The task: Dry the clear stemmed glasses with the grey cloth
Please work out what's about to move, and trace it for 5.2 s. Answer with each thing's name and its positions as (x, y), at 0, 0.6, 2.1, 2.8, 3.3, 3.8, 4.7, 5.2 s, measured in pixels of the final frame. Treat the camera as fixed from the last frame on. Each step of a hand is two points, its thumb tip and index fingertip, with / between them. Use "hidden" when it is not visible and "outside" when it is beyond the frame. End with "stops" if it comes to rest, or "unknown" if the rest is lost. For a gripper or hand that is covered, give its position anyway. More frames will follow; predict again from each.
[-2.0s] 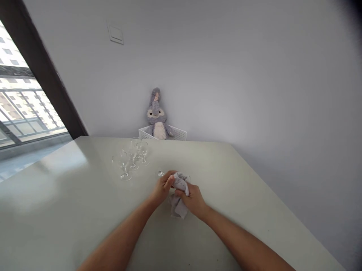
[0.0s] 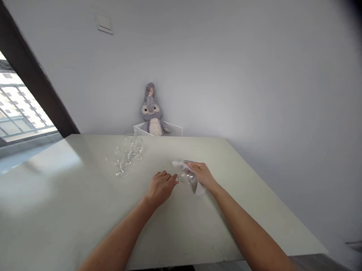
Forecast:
grey cloth: (191, 176) (181, 179) (167, 187) (173, 209) (173, 209) (173, 209) (177, 190) (188, 177)
clear stemmed glass: (183, 177) (184, 162) (141, 171) (187, 163) (225, 148) (223, 147) stops
clear stemmed glass: (139, 148) (139, 148) (139, 148) (139, 148) (139, 148) (139, 148) (155, 153) (167, 160)
left hand: (178, 182)/(178, 179) (175, 176)/(174, 170) (148, 166)/(145, 159) (181, 182)/(175, 166) (176, 181)/(178, 176) (151, 163)/(144, 160) (148, 150)/(151, 152) (173, 165)/(166, 156)
right hand: (188, 165)/(183, 169) (181, 172)/(181, 171) (169, 188)/(161, 187) (183, 167)/(180, 167) (218, 152)/(218, 151) (215, 158)/(214, 154) (184, 174)/(182, 175) (197, 165)/(193, 160)

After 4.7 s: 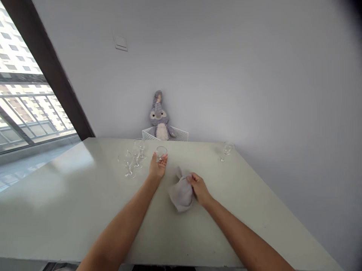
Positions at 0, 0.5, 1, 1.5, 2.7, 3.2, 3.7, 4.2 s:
grey cloth: (182, 192) (192, 180) (190, 188) (192, 187) (181, 197) (198, 179) (202, 179) (188, 185)
clear stemmed glass: (162, 156) (173, 163) (185, 169) (183, 170) (185, 174) (187, 170) (193, 178) (197, 166)
left hand: (155, 153)/(158, 155) (178, 168)/(172, 160) (187, 175)/(186, 164) (184, 173)/(186, 164) (182, 173)/(184, 168) (177, 174)/(177, 173) (189, 184)/(189, 181) (189, 180)/(192, 181)
right hand: (188, 178)/(186, 178) (201, 169)/(197, 164) (191, 178)/(186, 175) (192, 176)/(185, 174) (188, 182)/(184, 177) (201, 174)/(196, 171) (200, 167)/(198, 174) (194, 171)/(190, 171)

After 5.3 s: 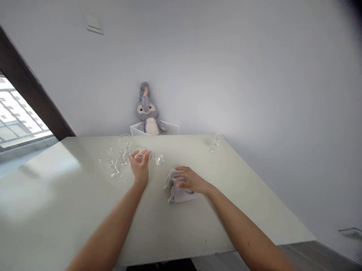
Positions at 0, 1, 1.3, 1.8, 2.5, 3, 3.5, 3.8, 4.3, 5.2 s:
grey cloth: (178, 188) (185, 193) (184, 191) (179, 189) (189, 176) (169, 177) (176, 189) (171, 186) (170, 187) (180, 178)
clear stemmed glass: (145, 157) (207, 144) (206, 143) stops
clear stemmed glass: (111, 165) (111, 165) (111, 165) (111, 165) (110, 161) (157, 161) (168, 169) (166, 172) (167, 171) (172, 169)
left hand: (147, 153)/(139, 152) (185, 185)/(187, 178) (184, 185)/(187, 178) (158, 165)/(158, 164) (104, 167)/(111, 166) (157, 160)/(158, 155) (170, 176)/(172, 164) (165, 171)/(171, 166) (166, 171)/(170, 165) (164, 175)/(163, 171)
right hand: (178, 180)/(176, 176) (202, 150)/(202, 152) (204, 149)/(203, 151) (178, 180)/(180, 178) (192, 165)/(186, 167) (172, 165)/(168, 161) (179, 170)/(174, 175) (170, 182)/(170, 186) (174, 175)/(170, 176) (184, 167)/(180, 169)

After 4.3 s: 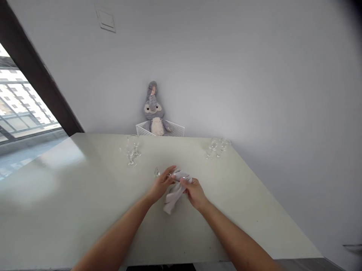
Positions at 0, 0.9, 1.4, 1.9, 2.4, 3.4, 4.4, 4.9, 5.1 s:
grey cloth: (176, 191) (186, 182) (183, 175) (181, 171) (180, 179) (169, 195) (169, 195) (163, 191) (162, 196)
clear stemmed glass: (175, 175) (179, 173) (182, 180) (182, 171) (169, 171) (189, 167) (223, 155) stops
clear stemmed glass: (129, 155) (129, 155) (129, 155) (129, 155) (129, 155) (129, 155) (129, 155) (129, 155) (137, 155)
left hand: (174, 176)/(177, 169) (171, 178)/(170, 174) (179, 189)/(177, 187) (175, 182)/(178, 171) (171, 172)/(166, 166) (179, 184)/(170, 166) (123, 160)/(131, 158) (122, 158)/(130, 159) (132, 158)/(138, 159)
right hand: (182, 180)/(177, 181) (191, 173)/(186, 174) (185, 176)/(180, 176) (180, 180)/(177, 172) (179, 185)/(176, 180) (188, 169)/(187, 169) (213, 172)/(212, 174) (160, 213)/(162, 202) (167, 198)/(165, 196)

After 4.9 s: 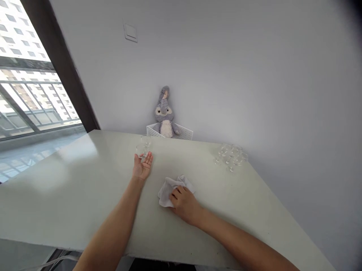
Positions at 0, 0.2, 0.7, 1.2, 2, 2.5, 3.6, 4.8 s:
grey cloth: (171, 190) (171, 194) (179, 176) (201, 178) (187, 187) stops
clear stemmed glass: (143, 152) (151, 153) (160, 157) (171, 163) (180, 170) (185, 174) stops
left hand: (136, 155)/(143, 156) (145, 155)/(150, 157) (154, 157)/(157, 159) (169, 164)/(167, 160) (183, 175)/(180, 167) (186, 179)/(185, 169) (186, 181)/(184, 169) (185, 178)/(186, 169)
right hand: (168, 211)/(171, 200) (177, 196)/(174, 194) (183, 168)/(184, 169) (213, 168)/(213, 168) (187, 184)/(185, 174) (187, 181)/(184, 183) (187, 185)/(186, 186) (188, 187)/(186, 190)

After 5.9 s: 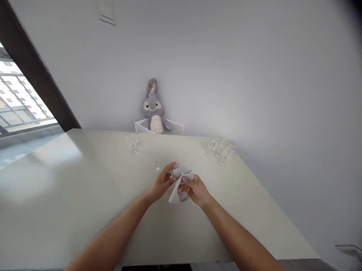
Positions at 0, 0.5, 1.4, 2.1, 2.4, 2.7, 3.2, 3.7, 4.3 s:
grey cloth: (180, 185) (186, 178) (180, 186) (180, 186) (180, 186) (180, 188) (190, 170) (182, 168) (179, 167)
left hand: (176, 177)/(175, 165) (172, 176)/(175, 168) (173, 179)/(172, 173) (171, 178)/(171, 172) (172, 178)/(171, 173) (172, 179)/(173, 173) (172, 178)/(169, 186) (175, 182)/(173, 186) (173, 177)/(175, 175)
right hand: (182, 179)/(177, 181) (183, 178)/(183, 184) (181, 178)/(180, 179) (179, 178)/(179, 177) (179, 178)/(179, 177) (179, 180)/(176, 182) (194, 174)/(190, 176) (181, 177)/(176, 168) (183, 174)/(175, 170)

